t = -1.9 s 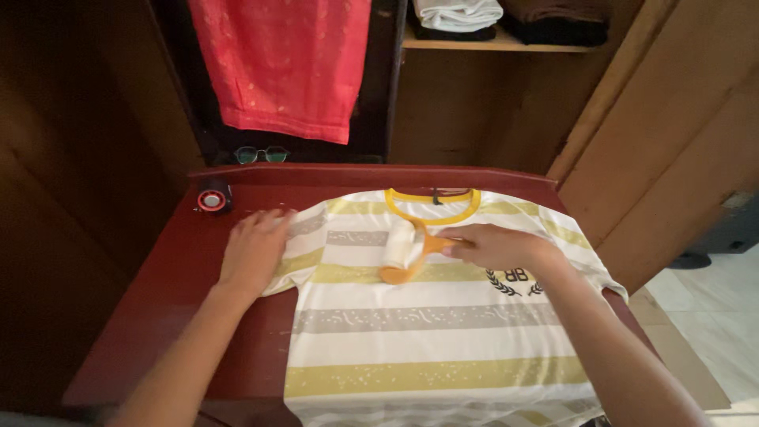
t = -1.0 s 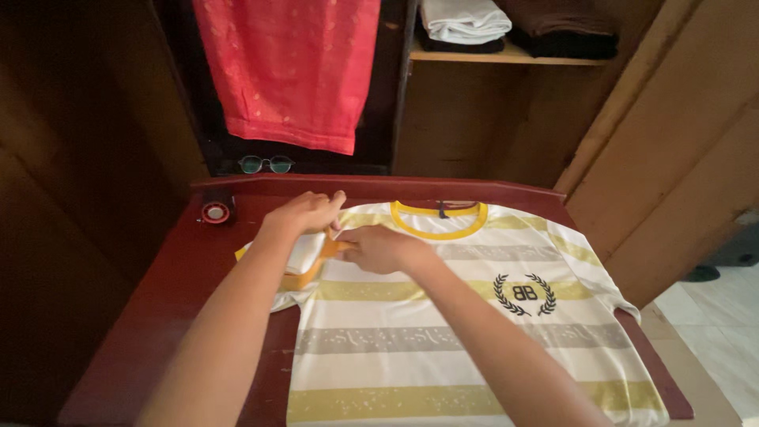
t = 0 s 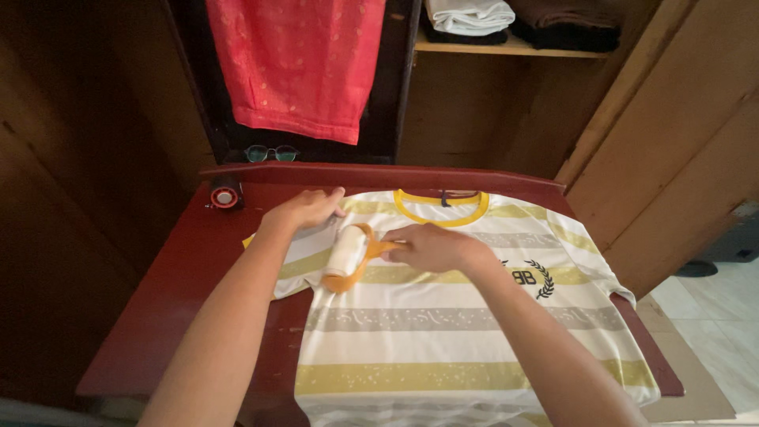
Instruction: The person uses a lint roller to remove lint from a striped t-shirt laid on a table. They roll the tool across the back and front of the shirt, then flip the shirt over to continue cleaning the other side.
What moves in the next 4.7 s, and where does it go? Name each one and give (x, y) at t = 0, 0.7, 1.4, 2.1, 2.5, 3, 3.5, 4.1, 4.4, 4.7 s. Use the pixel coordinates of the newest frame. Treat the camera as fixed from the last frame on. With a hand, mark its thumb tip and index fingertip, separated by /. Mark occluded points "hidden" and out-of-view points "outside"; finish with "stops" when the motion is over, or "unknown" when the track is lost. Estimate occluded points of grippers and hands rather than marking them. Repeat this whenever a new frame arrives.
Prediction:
orange-handled lint roller: (355, 255) (315, 254) (467, 270) (375, 199) (389, 213) (469, 269) (502, 285) (442, 203) (451, 211) (482, 248)
left hand: (340, 190)/(342, 214) (340, 188)/(343, 214) (346, 236)/(342, 211) (334, 227)/(334, 205) (337, 230)/(333, 205) (340, 229)/(335, 204) (405, 232)/(389, 203) stops
right hand: (385, 258)/(385, 242) (344, 260)/(344, 246) (499, 274)/(497, 268) (386, 210)/(402, 200) (409, 228)/(420, 219) (501, 296)/(511, 279) (526, 309)/(542, 302) (454, 216)/(470, 213) (465, 230)/(480, 226) (501, 272)/(516, 265)

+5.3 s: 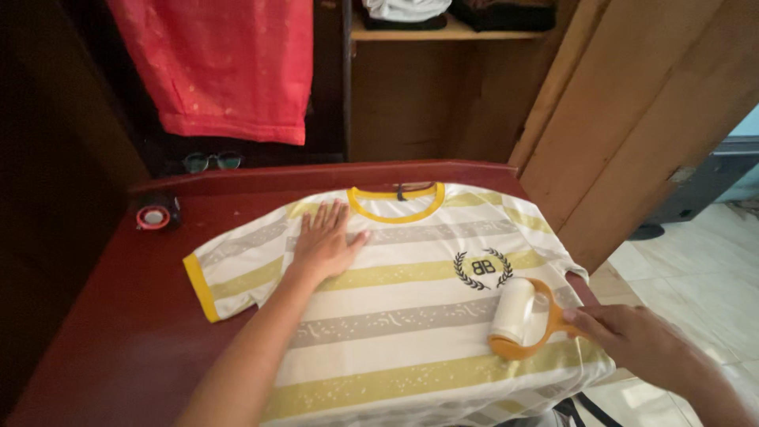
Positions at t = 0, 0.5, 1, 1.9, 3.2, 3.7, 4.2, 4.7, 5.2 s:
orange-handled lint roller: (524, 317) (411, 279) (298, 287) (500, 283) (334, 348) (484, 328) (527, 313) (363, 303) (306, 311)
right hand: (575, 316)/(595, 340) (434, 267)/(468, 288) (315, 279)/(353, 299) (525, 274)/(556, 279) (361, 336)/(390, 347) (513, 321)/(521, 324) (561, 306)/(575, 321) (386, 291)/(411, 286) (332, 304)/(365, 312)

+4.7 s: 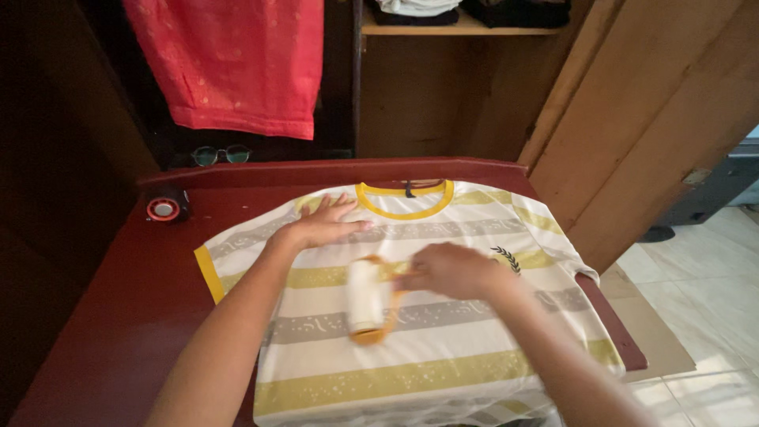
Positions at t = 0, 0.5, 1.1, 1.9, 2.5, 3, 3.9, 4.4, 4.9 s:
orange-handled lint roller: (372, 297) (316, 304) (519, 323) (443, 241) (476, 263) (559, 326) (469, 207) (522, 251) (478, 189)
left hand: (370, 228)/(354, 198) (372, 228)/(355, 199) (376, 238)/(353, 199) (373, 231)/(349, 196) (373, 231)/(349, 198) (431, 230)/(409, 190) (436, 231)/(429, 204) (448, 235)/(436, 205) (449, 235)/(438, 201)
right hand: (396, 285)/(419, 281) (342, 297)/(374, 306) (554, 323)/(563, 335) (457, 250)/(479, 255) (501, 283)/(516, 285) (591, 359)/(604, 344) (480, 218)/(500, 212) (542, 264)/(559, 266) (487, 197)/(505, 190)

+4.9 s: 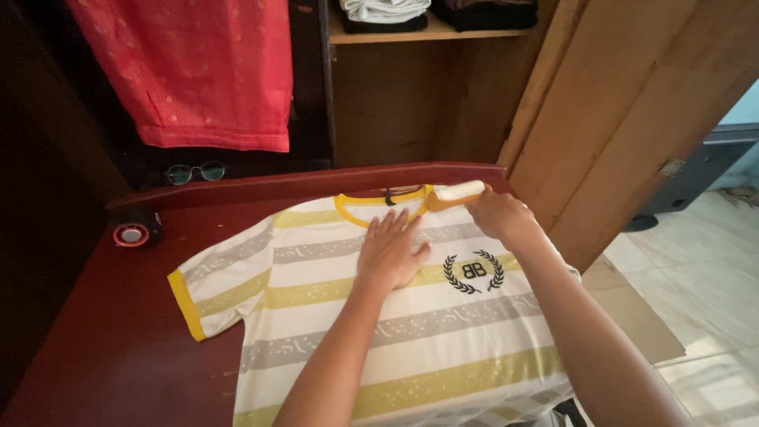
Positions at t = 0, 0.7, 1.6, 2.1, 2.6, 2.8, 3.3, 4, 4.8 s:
orange-handled lint roller: (459, 196) (508, 248) (567, 324) (495, 227) (462, 186) (470, 197) (525, 271) (553, 339) (425, 204)
left hand: (431, 245)/(419, 210) (443, 255)/(425, 216) (443, 254)/(426, 217) (440, 255)/(424, 218) (439, 253)/(422, 218) (440, 253)/(422, 218) (439, 255)/(422, 218) (435, 251)/(414, 212) (404, 235)/(381, 209)
right hand: (468, 203)/(486, 195) (525, 266)/(543, 265) (601, 354)/(615, 358) (509, 237)/(526, 248) (468, 196)/(486, 207) (479, 207)/(494, 218) (542, 289)/(557, 296) (596, 366)/(599, 347) (435, 208)/(452, 215)

